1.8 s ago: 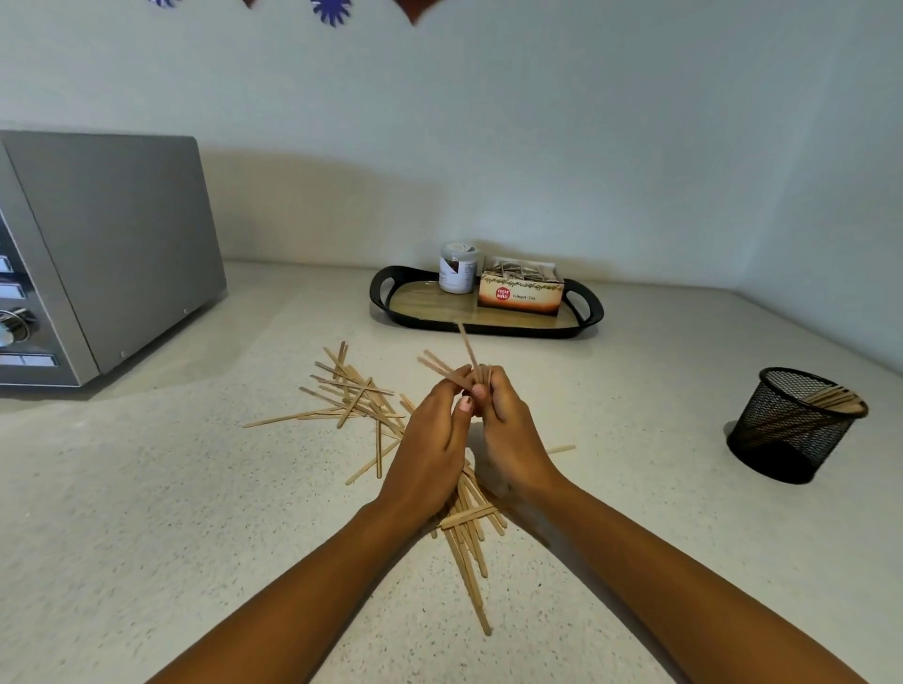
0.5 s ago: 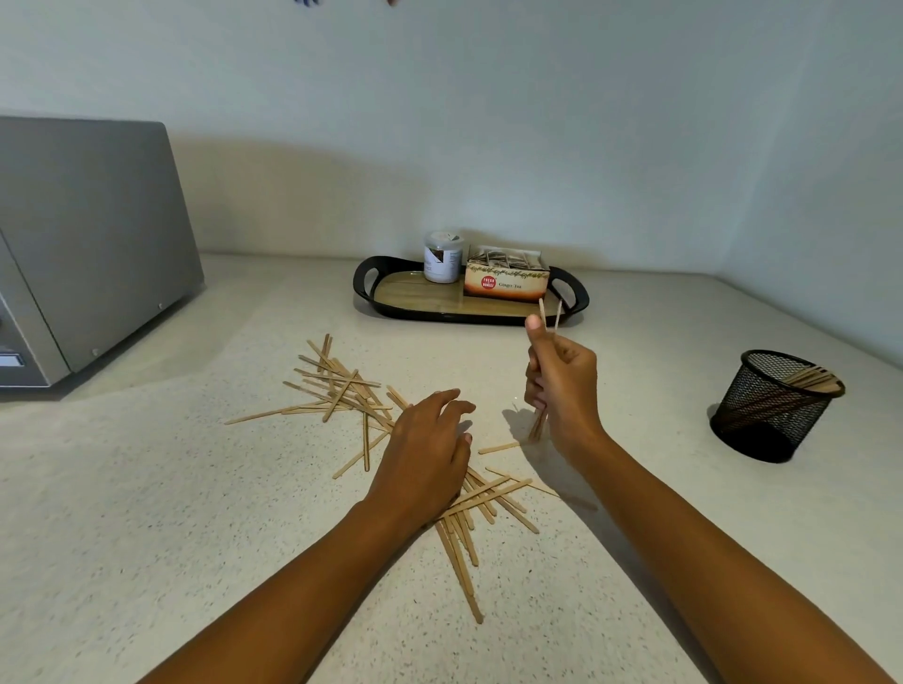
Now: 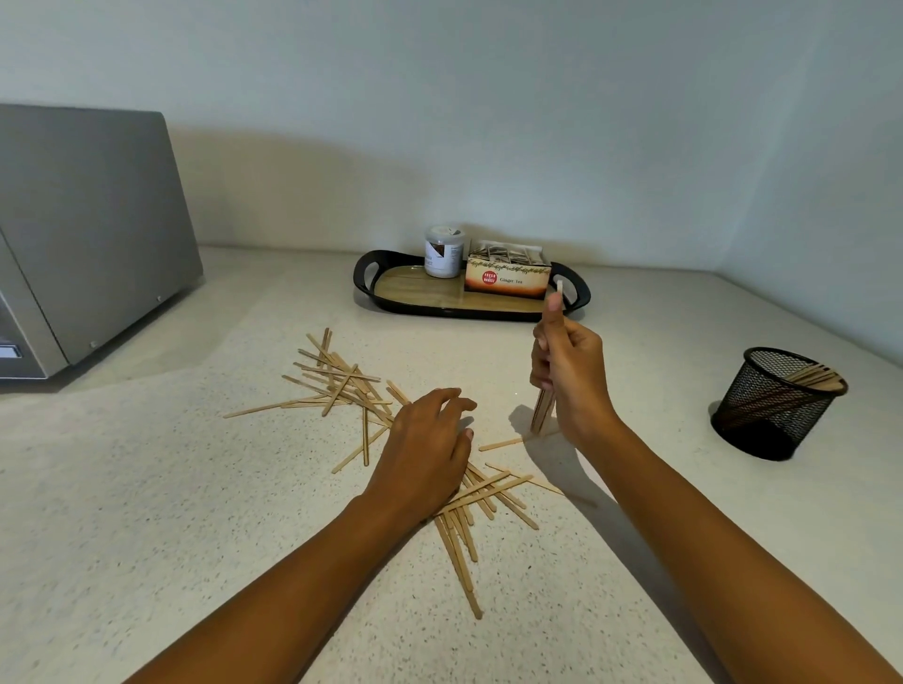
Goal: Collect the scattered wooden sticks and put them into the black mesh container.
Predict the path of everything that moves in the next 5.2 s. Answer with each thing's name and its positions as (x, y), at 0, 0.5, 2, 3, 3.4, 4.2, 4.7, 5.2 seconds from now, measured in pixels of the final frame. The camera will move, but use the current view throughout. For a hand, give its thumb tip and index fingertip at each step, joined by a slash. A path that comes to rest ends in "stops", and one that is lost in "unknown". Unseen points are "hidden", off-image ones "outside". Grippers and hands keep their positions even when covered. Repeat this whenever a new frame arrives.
bunch of wooden sticks: (546, 381) (541, 396) (496, 410) (774, 395) hidden hidden hidden hidden
bunch of wooden sticks: (468, 503) (468, 503) (468, 503) (468, 503) (468, 503) (425, 490) (437, 442) (460, 441)
left hand: (465, 426)/(472, 399) (467, 425)/(474, 399) (464, 425)/(472, 436) (505, 443)/(510, 422) (495, 440)/(506, 435) (385, 418)/(389, 397) (383, 412)/(390, 394) (377, 401)/(385, 382)
right hand: (549, 295)/(538, 346) (537, 311)/(542, 361) (512, 390)/(504, 379) (790, 368)/(805, 352) (777, 346)/(757, 336) (400, 553)/(436, 445) (456, 455)/(457, 435) (490, 459)/(486, 444)

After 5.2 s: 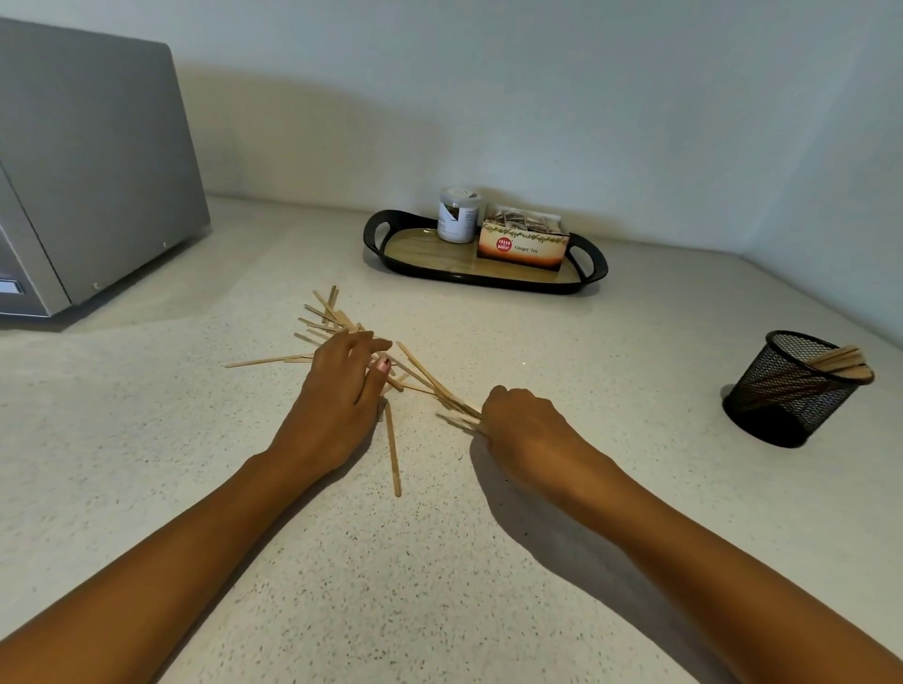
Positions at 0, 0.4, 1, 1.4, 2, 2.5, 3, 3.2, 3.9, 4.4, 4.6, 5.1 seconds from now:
bunch of wooden sticks: (463, 406) (508, 401) (538, 374) (540, 372) (528, 369) (566, 372) (606, 392) (674, 347) (799, 372) hidden hidden hidden
left hand: (381, 359)/(390, 342) (397, 364)/(408, 345) (455, 406)/(466, 384) (460, 410)/(470, 382) (532, 388)/(539, 361) (539, 387)/(548, 415) (570, 382)/(576, 411) (583, 405)/(585, 384) (577, 450)/(575, 402) (521, 391)/(527, 361) (430, 360)/(429, 330) (325, 323)/(306, 291)
right hand: (493, 426)/(490, 412) (509, 406)/(501, 423) (523, 340)/(513, 335) (533, 332)/(526, 330) (528, 324)/(515, 333) (585, 355)/(572, 327) (627, 382)/(616, 360) (734, 335)/(724, 312) (834, 347)/(832, 338) (713, 314)/(706, 306) (504, 395)/(520, 363) (367, 349)/(411, 318)

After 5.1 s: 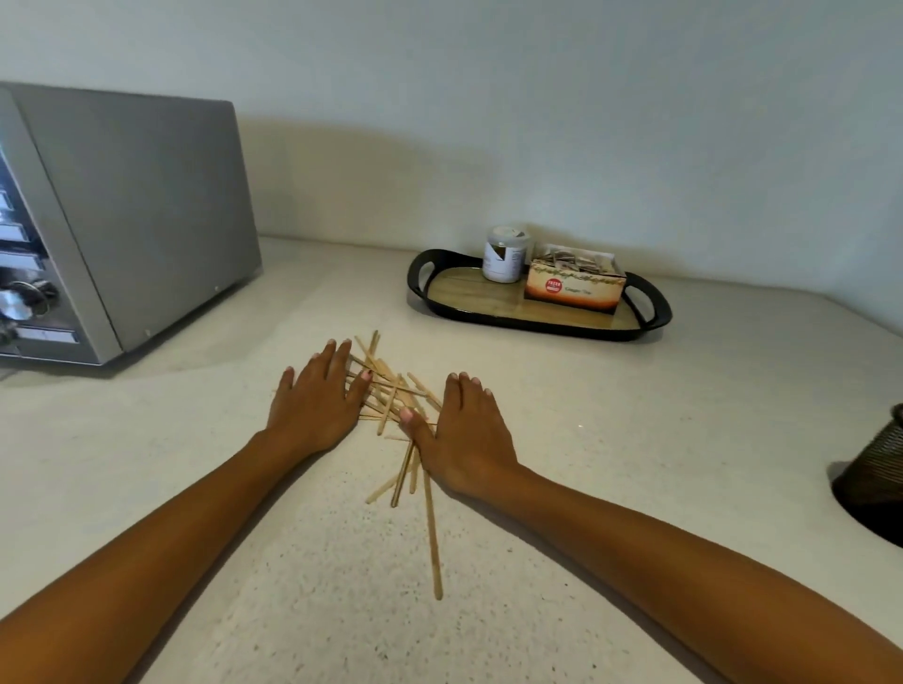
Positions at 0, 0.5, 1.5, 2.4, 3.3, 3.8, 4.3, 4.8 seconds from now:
bunch of wooden sticks: hidden hidden (433, 482) (522, 468) (576, 447) (599, 455) (628, 475) (757, 470)
left hand: (364, 374)/(347, 339) (383, 363)/(410, 372) (376, 400)/(402, 405) (383, 421)/(405, 408) (500, 501)/(500, 462) (555, 517)/(562, 477) (577, 462)/(566, 518) (648, 504)/(661, 500)
right hand: (407, 407)/(454, 371) (369, 427)/(372, 384) (434, 560)/(440, 465) (521, 477)/(528, 495) (567, 409)/(546, 409) (596, 420)/(576, 435) (637, 472)/(641, 457) (817, 450)/(816, 435)

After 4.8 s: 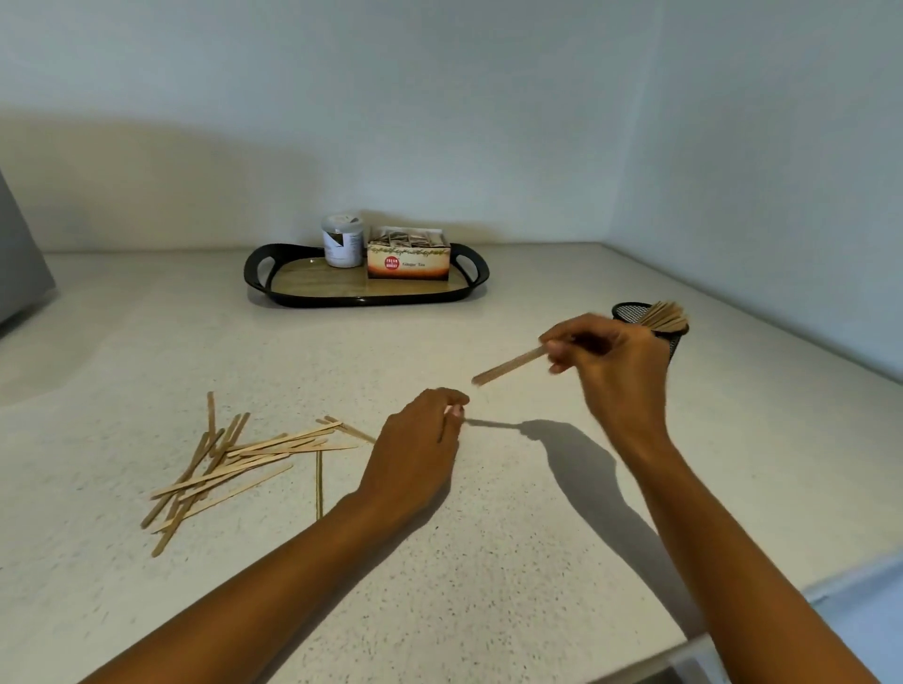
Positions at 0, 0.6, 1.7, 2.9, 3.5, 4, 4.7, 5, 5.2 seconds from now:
bunch of wooden sticks: (519, 361) (641, 338) hidden hidden hidden hidden hidden hidden hidden
bunch of wooden sticks: (226, 465) (226, 465) (278, 446) (297, 434) (336, 354) (333, 324) (369, 355) (372, 372) (364, 374)
left hand: (463, 408)/(473, 404) (480, 441)/(481, 402) (298, 447)/(197, 414) (281, 444)/(278, 420) (312, 369)/(289, 331) (341, 332)/(370, 339) (374, 367)/(385, 364) stops
right hand: (548, 337)/(545, 328) (674, 308)/(660, 307) (305, 483)/(338, 401) (333, 423)/(330, 425) (354, 375)/(346, 369) (377, 359)/(367, 345) (365, 328)/(360, 284) (375, 392)/(368, 360) (359, 370)/(349, 336)

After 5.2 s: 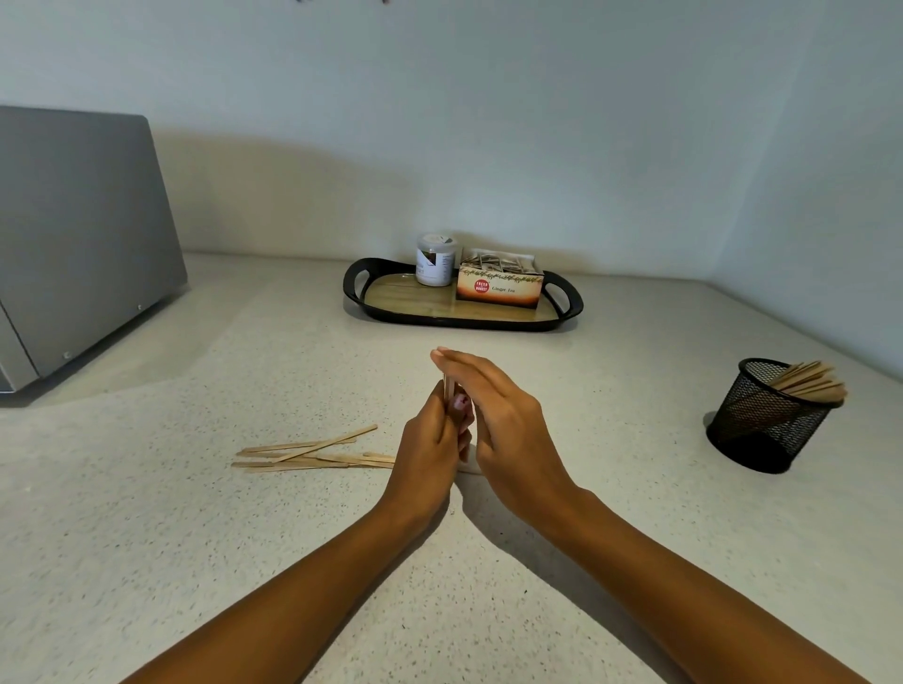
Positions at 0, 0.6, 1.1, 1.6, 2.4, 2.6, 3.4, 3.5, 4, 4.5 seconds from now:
bunch of wooden sticks: (453, 401) (436, 421) (467, 422) (497, 440) (794, 388) (786, 390) hidden hidden hidden hidden
bunch of wooden sticks: (313, 454) (313, 454) (313, 454) (313, 454) (313, 454) (313, 454) (366, 461) (368, 460) (393, 451) (387, 507)
left hand: (462, 398)/(477, 401) (435, 397)/(456, 413) (443, 383)/(469, 410) (474, 405)/(497, 430) (514, 471)/(506, 430) (518, 470)/(507, 430) (364, 459)/(350, 425) (365, 455)/(351, 437) (384, 432)/(365, 442) (301, 413)/(321, 417)
right hand: (456, 400)/(448, 362) (435, 418)/(427, 392) (473, 403)/(468, 395) (520, 425)/(507, 418) (850, 370)/(830, 359) (824, 375)/(821, 367) (456, 472)/(452, 455) (450, 465)/(442, 456) (397, 457)/(408, 456) (380, 458)/(388, 443)

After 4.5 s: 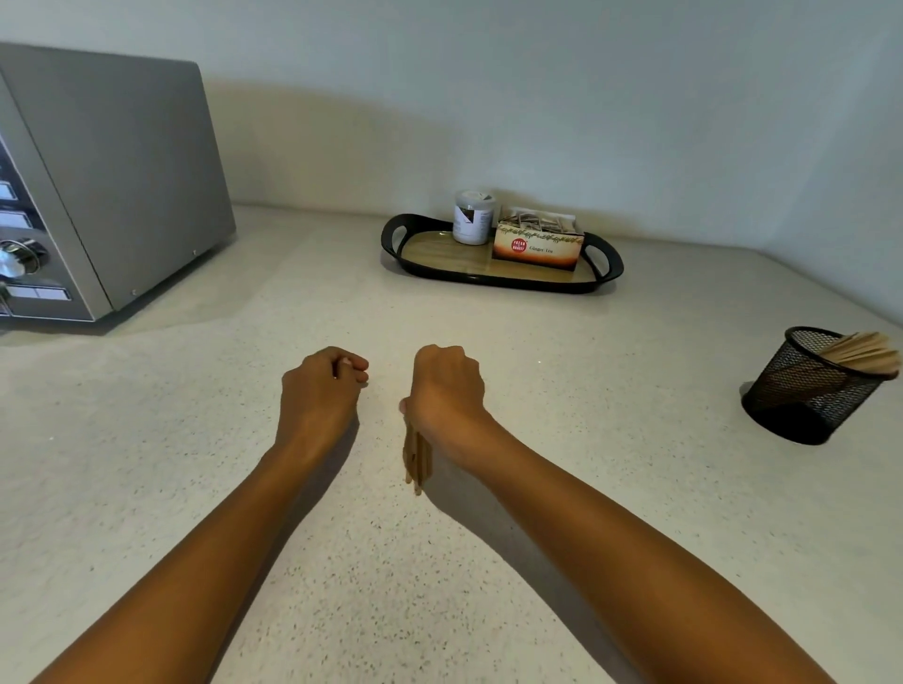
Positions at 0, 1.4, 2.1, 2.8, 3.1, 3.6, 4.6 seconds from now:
bunch of wooden sticks: (418, 444) (549, 361) (609, 338) (599, 361) (540, 356) (588, 359) (568, 377)
single wooden stick: hidden (453, 409) (484, 374) (493, 374) hidden hidden hidden
left hand: (341, 354)/(358, 360) (446, 396)/(447, 388) (504, 385)/(501, 393) (499, 369)/(507, 395) (536, 380)/(540, 365) (530, 408)/(516, 355) (534, 380)/(544, 415)
right hand: (412, 400)/(420, 387) (536, 349)/(526, 352) (587, 305)/(588, 320) (576, 322)/(556, 344) (516, 352)/(509, 359) (575, 332)/(558, 340) (587, 356)/(578, 342)

